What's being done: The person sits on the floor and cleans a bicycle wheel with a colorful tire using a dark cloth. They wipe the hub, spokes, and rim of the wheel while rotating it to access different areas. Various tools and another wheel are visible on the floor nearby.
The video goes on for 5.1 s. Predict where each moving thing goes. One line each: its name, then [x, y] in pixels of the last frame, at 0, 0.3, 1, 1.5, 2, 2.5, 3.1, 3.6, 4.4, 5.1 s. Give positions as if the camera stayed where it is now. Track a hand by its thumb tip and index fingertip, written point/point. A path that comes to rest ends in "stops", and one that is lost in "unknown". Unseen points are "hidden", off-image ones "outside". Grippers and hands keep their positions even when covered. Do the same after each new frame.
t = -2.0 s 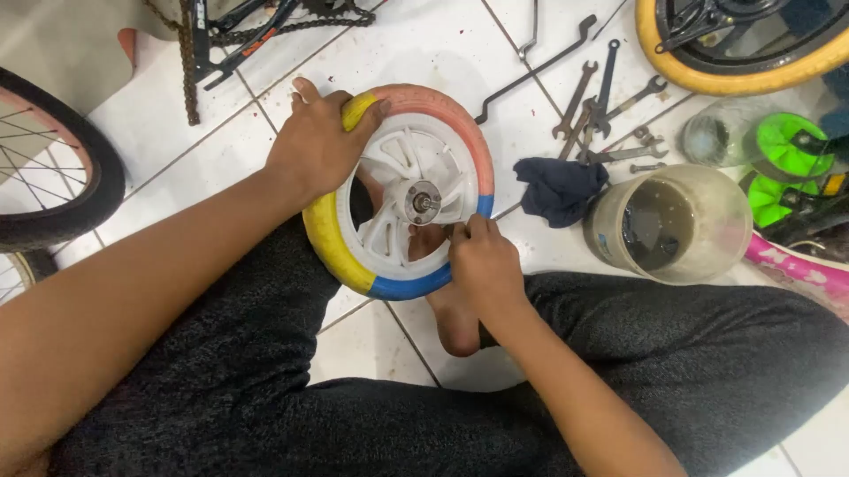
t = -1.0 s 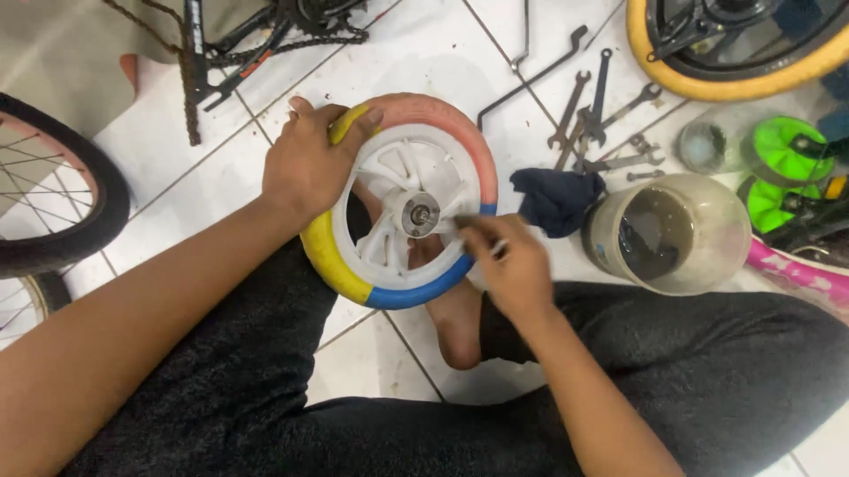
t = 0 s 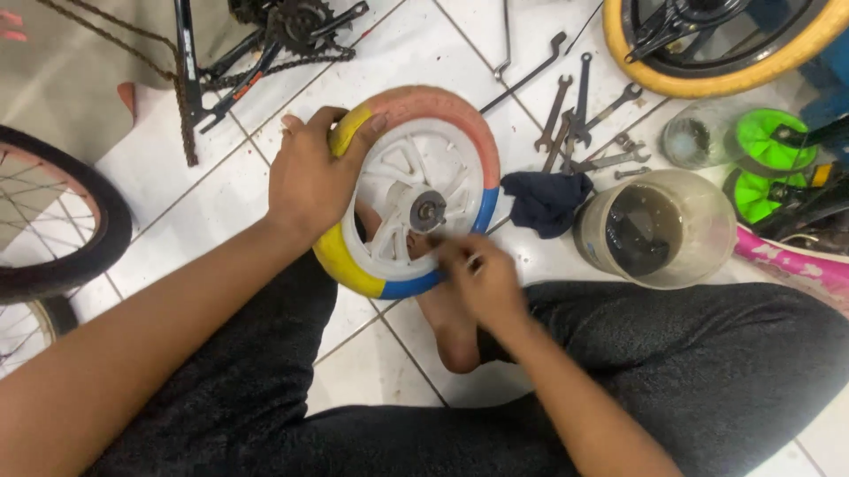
small white wheel with pink, yellow and blue tire: [406, 192] [408, 175] [418, 161] [429, 173] [423, 159] [419, 159] [418, 158] [421, 163] stops
small brown scouring pad: [442, 248] [438, 247] [465, 227] [479, 226] [470, 232] [450, 238] [444, 224] [446, 251] [421, 222] [418, 216]
left hand: [378, 123]/[342, 121] [381, 117]/[343, 104] [379, 128]/[348, 108] [381, 140]/[349, 129] [371, 120]/[343, 121] [375, 147]/[299, 116] [369, 142]/[343, 131] [376, 149]/[347, 136] [385, 147]/[354, 131] [405, 157]/[388, 150]
right hand: [445, 256]/[442, 242] [440, 266]/[443, 251] [468, 232]/[476, 224] [483, 223]/[491, 224] [476, 227]/[484, 233] [459, 233]/[462, 226] [429, 258]/[446, 224] [451, 247]/[442, 238] [427, 241]/[428, 221] [407, 257]/[410, 218]

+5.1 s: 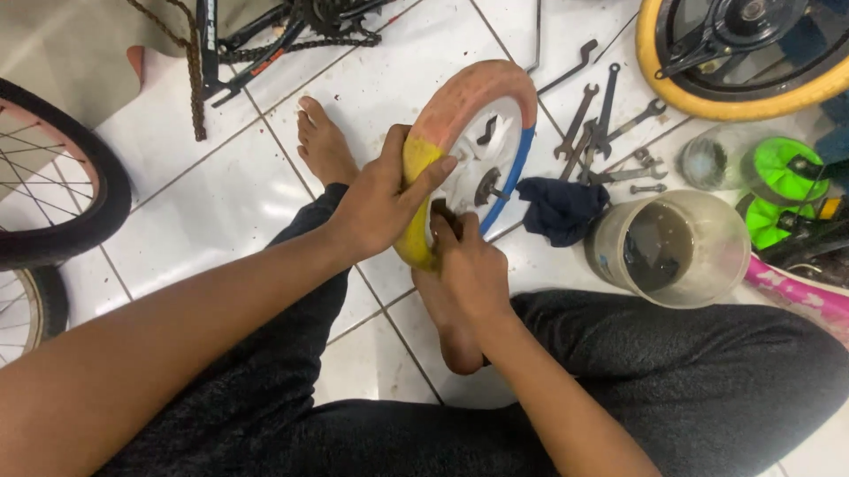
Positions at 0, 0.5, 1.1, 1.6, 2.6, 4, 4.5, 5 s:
small white wheel with pink, yellow and blue tire: [464, 164] [470, 170] [474, 177] [482, 157] [479, 169] [476, 163] [465, 164] [475, 169]
small brown scouring pad: [442, 215] [462, 206] [461, 234] [445, 230] [482, 206] [534, 115] [419, 235] [476, 237]
left hand: [447, 157]/[424, 147] [448, 167]/[428, 156] [449, 178]/[424, 154] [449, 161]/[422, 131] [448, 173]/[423, 145] [436, 159]/[431, 144] [409, 144]/[408, 139] [434, 160]/[414, 132]
right hand: [428, 256]/[433, 215] [465, 240]/[457, 214] [463, 251]/[450, 220] [450, 252]/[442, 213] [489, 223]/[486, 198] [550, 123]/[552, 103] [419, 252]/[411, 225] [488, 250]/[486, 228]

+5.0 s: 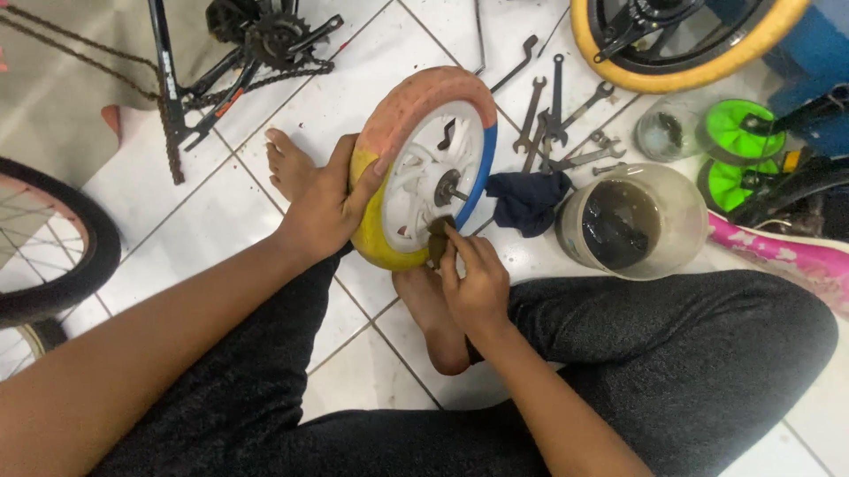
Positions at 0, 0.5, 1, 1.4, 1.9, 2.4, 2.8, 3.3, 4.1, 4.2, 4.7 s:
small white wheel with pink, yellow and blue tire: [423, 170] [425, 167] [413, 164] [411, 172] [419, 176] [409, 165] [409, 166] [417, 167] [400, 164] stops
small brown scouring pad: [439, 235] [445, 232] [459, 218] [459, 210] [440, 127] [384, 140] [393, 184] [477, 240] hidden hidden hidden
left hand: [379, 167]/[361, 143] [393, 194]/[364, 144] [377, 182]/[354, 151] [374, 185]/[352, 157] [380, 191]/[364, 157] [352, 147]/[365, 142] [357, 147]/[363, 145] [381, 160]/[361, 148] [346, 168]/[340, 152] stops
right hand: [452, 246]/[448, 225] [457, 242]/[449, 221] [454, 226]/[467, 202] [462, 217]/[464, 204] [447, 121]/[455, 114] [387, 165]/[388, 139] [417, 194]/[414, 176] [476, 240]/[481, 231] [506, 238]/[522, 197] [510, 238]/[523, 203] [518, 253]/[525, 245]

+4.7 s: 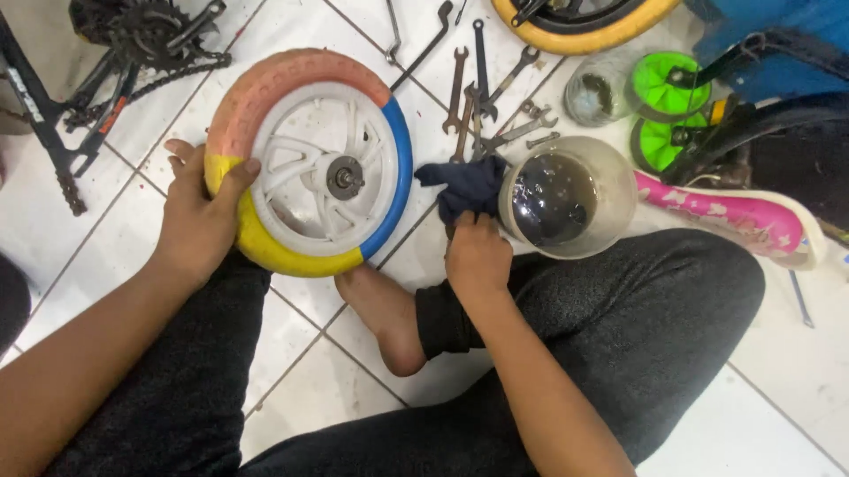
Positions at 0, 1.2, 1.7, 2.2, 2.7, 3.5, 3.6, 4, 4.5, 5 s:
small white wheel with pink, yellow and blue tire: [309, 163] [308, 171] [311, 171] [328, 202] [327, 210] stops
dark navy cloth: [463, 187] [463, 187] [461, 184] [409, 189] [370, 147] [314, 155] [316, 154] [340, 142] [361, 152] [376, 158]
left hand: [245, 169]/[240, 153] [243, 179]/[231, 166] [258, 163]/[245, 154] [272, 170]/[276, 169] [285, 175]/[286, 176] [293, 179]/[289, 176] [292, 178]/[289, 176] [296, 180]/[292, 178] stops
right hand: [461, 239]/[466, 230] [514, 204]/[540, 159] [445, 223]/[445, 177] [426, 195]/[426, 168] [368, 158]/[362, 136] [332, 176]/[297, 155] [334, 172]/[303, 154] [354, 152]/[332, 130] [375, 153]/[355, 134] [387, 156]/[374, 139]

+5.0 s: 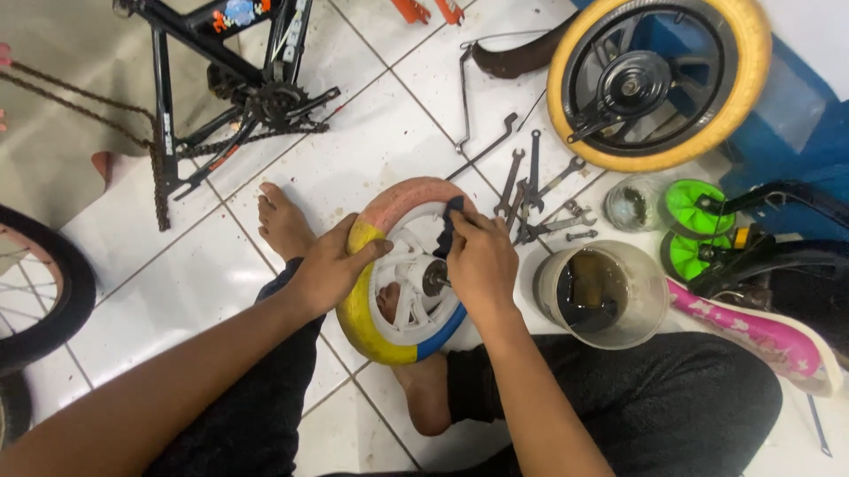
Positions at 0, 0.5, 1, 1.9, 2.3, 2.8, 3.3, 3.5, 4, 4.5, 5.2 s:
dark navy cloth: [450, 228] [461, 240] [463, 251] [466, 260] [466, 271] [464, 277] [466, 270] [465, 279] [469, 291] stops
right hand: [460, 228]/[450, 212] [478, 237]/[464, 219] [481, 248]/[468, 232] [483, 255]/[475, 236] [483, 260]/[477, 243] [479, 267]/[462, 248] [480, 262]/[469, 240] [482, 269]/[468, 244] [487, 292]/[473, 268] [486, 292]/[473, 265] [487, 298]/[470, 276]

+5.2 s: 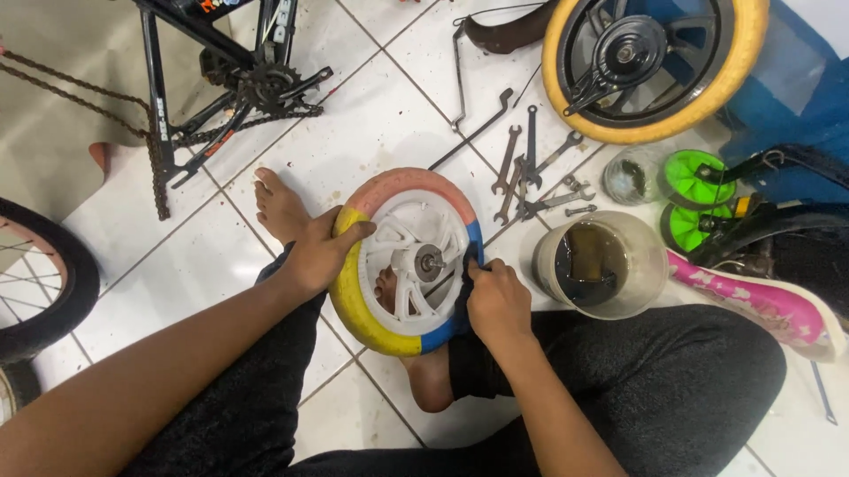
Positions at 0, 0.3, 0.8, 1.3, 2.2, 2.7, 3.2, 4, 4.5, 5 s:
small white wheel with pink, yellow and blue tire: [407, 262] [406, 262] [407, 259] [400, 251] [404, 250] [403, 247] [399, 247] stops
dark navy cloth: [467, 282] [471, 264] [462, 267] [454, 280] [461, 277] [461, 281] [456, 287] [446, 298] [443, 297] [431, 310]
left hand: [376, 224]/[364, 233] [376, 223]/[364, 232] [377, 226]/[365, 232] [365, 215]/[352, 223] [369, 213]/[356, 223] [362, 207]/[358, 215] [357, 211]/[352, 217] stops
right hand: [487, 283]/[469, 262] [484, 266]/[471, 238] [474, 265]/[463, 235] [468, 279]/[465, 249] [478, 276]/[469, 245] [481, 278]/[471, 249] [475, 282]/[467, 256] [460, 303]/[450, 284] [457, 305]/[450, 283] [444, 316]/[435, 297]

